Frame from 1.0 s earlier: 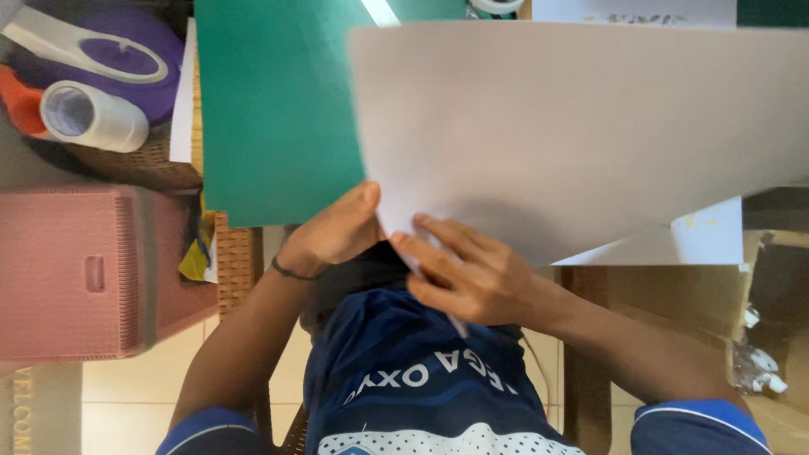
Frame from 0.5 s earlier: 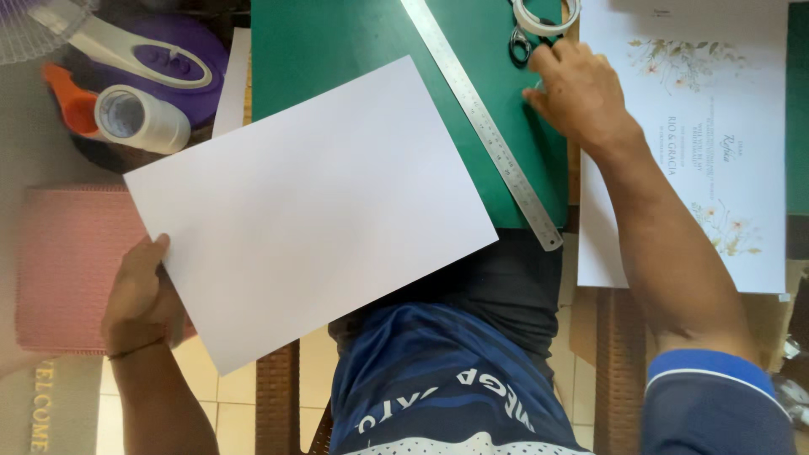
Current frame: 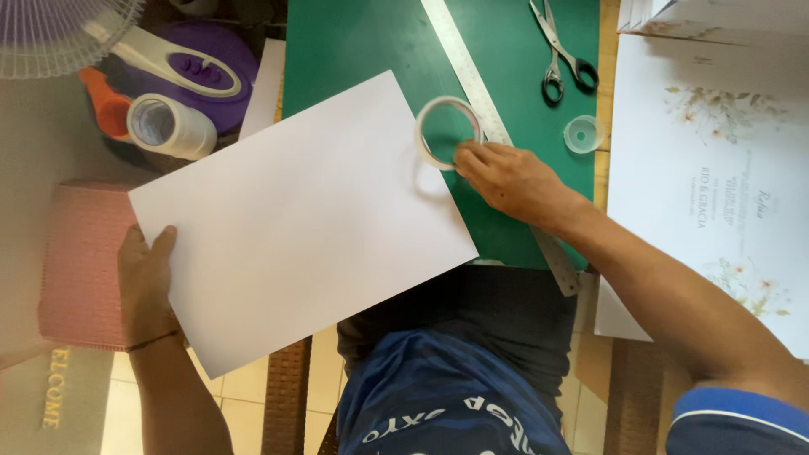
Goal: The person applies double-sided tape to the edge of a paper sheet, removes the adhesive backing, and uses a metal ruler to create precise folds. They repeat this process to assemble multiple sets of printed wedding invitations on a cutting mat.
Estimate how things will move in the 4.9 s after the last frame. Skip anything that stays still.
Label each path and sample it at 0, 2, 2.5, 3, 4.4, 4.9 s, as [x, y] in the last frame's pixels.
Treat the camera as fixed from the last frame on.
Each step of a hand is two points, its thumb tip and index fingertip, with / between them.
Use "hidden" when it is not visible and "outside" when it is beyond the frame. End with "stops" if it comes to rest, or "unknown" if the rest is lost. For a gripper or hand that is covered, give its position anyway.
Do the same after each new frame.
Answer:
printed wedding invitation sheets: [303, 221] [337, 192] hidden hidden [309, 189] [311, 190]
thin double-sided tape roll: [449, 133] [496, 284] [497, 287] [500, 293] [487, 204] [486, 200]
black-handled scissors: [560, 57] [560, 57] [560, 57] [560, 57] [521, 120] [547, 180]
left hand: [176, 227]/[172, 219] [383, 46]/[375, 47] unknown
right hand: [468, 165]/[470, 151] [496, 284]/[489, 270] [500, 281]/[491, 268] [498, 286]/[490, 265] [544, 140]/[539, 112] [594, 188]/[557, 167]

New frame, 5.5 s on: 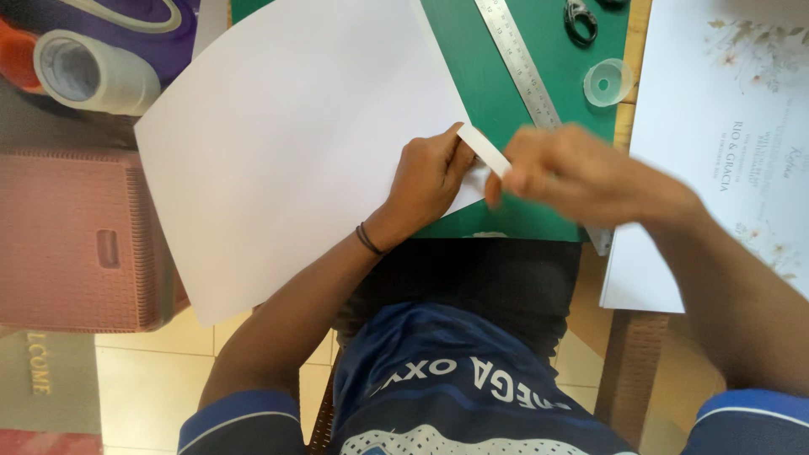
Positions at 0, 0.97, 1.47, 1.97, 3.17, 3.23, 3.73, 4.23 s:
printed wedding invitation sheets: [310, 145] [333, 138] [329, 134] [327, 143] hidden hidden [318, 141] [305, 136]
thin double-sided tape roll: [487, 152] [529, 194] [486, 220] [510, 253] [509, 254] [510, 255] [524, 231] [503, 201]
black-handled scissors: [588, 15] [588, 15] [588, 15] [588, 15] [588, 15] [588, 15] [588, 15] [573, 2]
left hand: [479, 150]/[484, 145] [476, 200]/[480, 176] [455, 131]/[458, 136] outside unknown
right hand: [511, 175]/[516, 182] [493, 235]/[491, 218] [487, 268]/[481, 249] [506, 248]/[505, 233] [511, 237]/[499, 217] [510, 238]/[499, 217] [512, 229]/[510, 199] [573, 7]/outside

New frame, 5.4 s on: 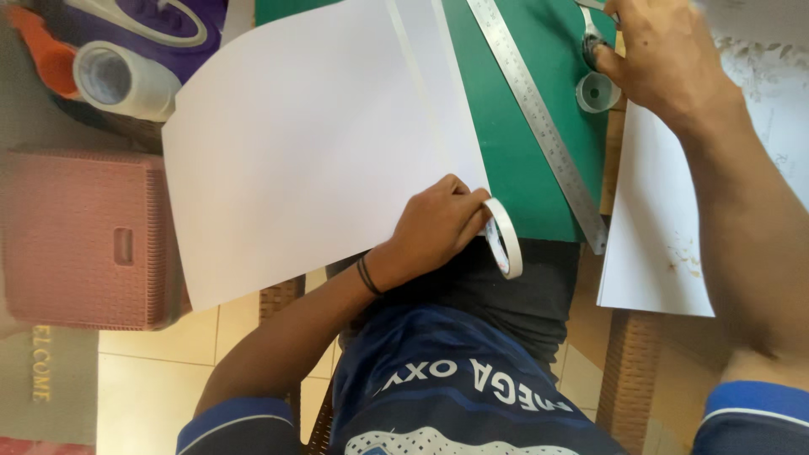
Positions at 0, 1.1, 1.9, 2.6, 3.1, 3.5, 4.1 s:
printed wedding invitation sheets: [322, 145] [331, 145] [336, 118] [569, 98] [624, 240] [612, 289] [643, 342]
thin double-sided tape roll: [502, 238] outside stops
black-handled scissors: [594, 35] outside stops
left hand: [487, 214]/[485, 203] [358, 198]/[384, 173] [215, 244]/[239, 250] [313, 142]/outside [310, 166]/[158, 70] [306, 215]/[152, 184] [133, 220]/[232, 174]
right hand: [592, 47]/[616, 18] [478, 161]/[479, 127] [433, 258]/[403, 276] [778, 123]/[776, 83] outside outside outside

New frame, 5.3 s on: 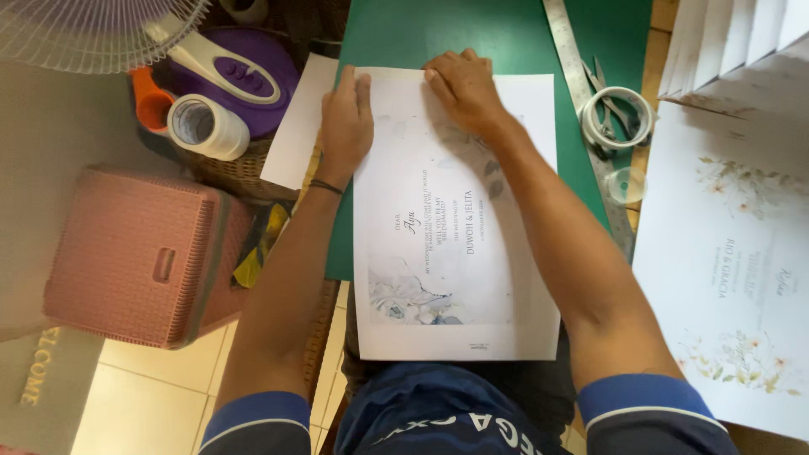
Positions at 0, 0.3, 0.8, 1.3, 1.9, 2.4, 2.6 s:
left hand: [368, 75]/[363, 72] [401, 98]/[399, 75] [388, 121]/[382, 90] [378, 125]/[355, 95] [389, 132]/[359, 103] stops
right hand: [434, 74]/[431, 73] [430, 91]/[415, 81] [441, 99]/[446, 95] [472, 108]/[471, 88] [352, 75]/[351, 69] [363, 72]/[370, 72] [360, 73]/[368, 74]

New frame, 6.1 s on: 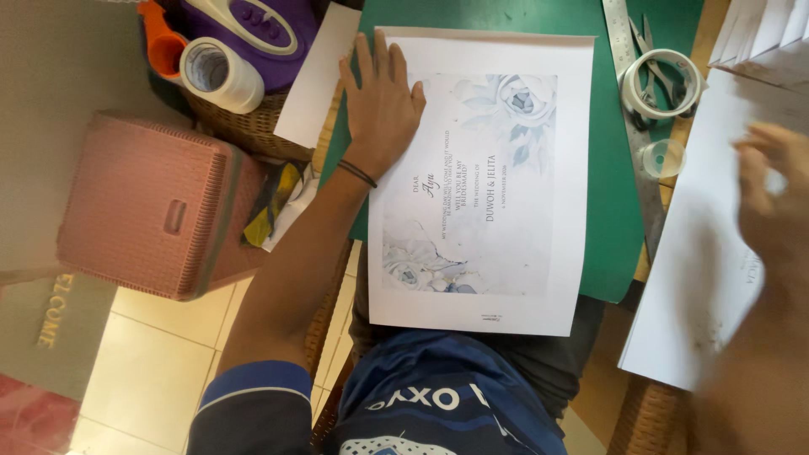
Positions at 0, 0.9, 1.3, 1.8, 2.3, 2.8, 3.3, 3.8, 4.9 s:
printed wedding invitation sheets: [480, 181] [470, 176] [470, 176] [471, 183] [465, 178] [501, 38] [462, 193] [472, 185] [477, 189]
left hand: [419, 84]/[392, 45] [412, 86]/[387, 46] [414, 83]/[388, 44] [430, 65]/[436, 39] [412, 79]/[389, 33] [366, 61]/[354, 20] [390, 81]/[393, 60] [393, 78]/[383, 58] [391, 94]/[369, 55]
right hand: [695, 132]/[707, 114] [443, 52]/[447, 24] [445, 52]/[450, 27] [457, 67]/[461, 58] [474, 119]/[505, 76] [550, 11]/[548, 8] [510, 216]/[501, 185] [471, 34]/[469, 26] [559, 54]/[566, 60]

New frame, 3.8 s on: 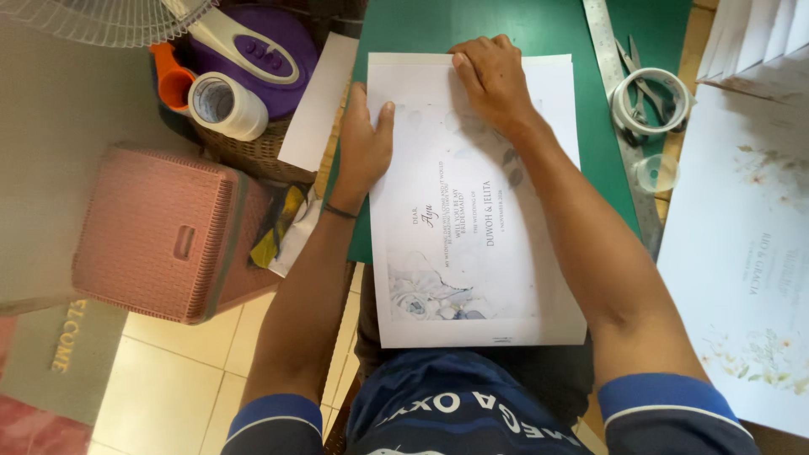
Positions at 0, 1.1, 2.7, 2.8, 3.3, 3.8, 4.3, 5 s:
left hand: [392, 105]/[381, 87] [390, 119]/[368, 84] [415, 121]/[375, 85] [416, 119]/[376, 84] [416, 116]/[376, 82] [414, 116]/[377, 82] [391, 111]/[377, 92] [399, 115]/[372, 85]
right hand: [464, 59]/[462, 51] [552, 73]/[558, 78] unknown

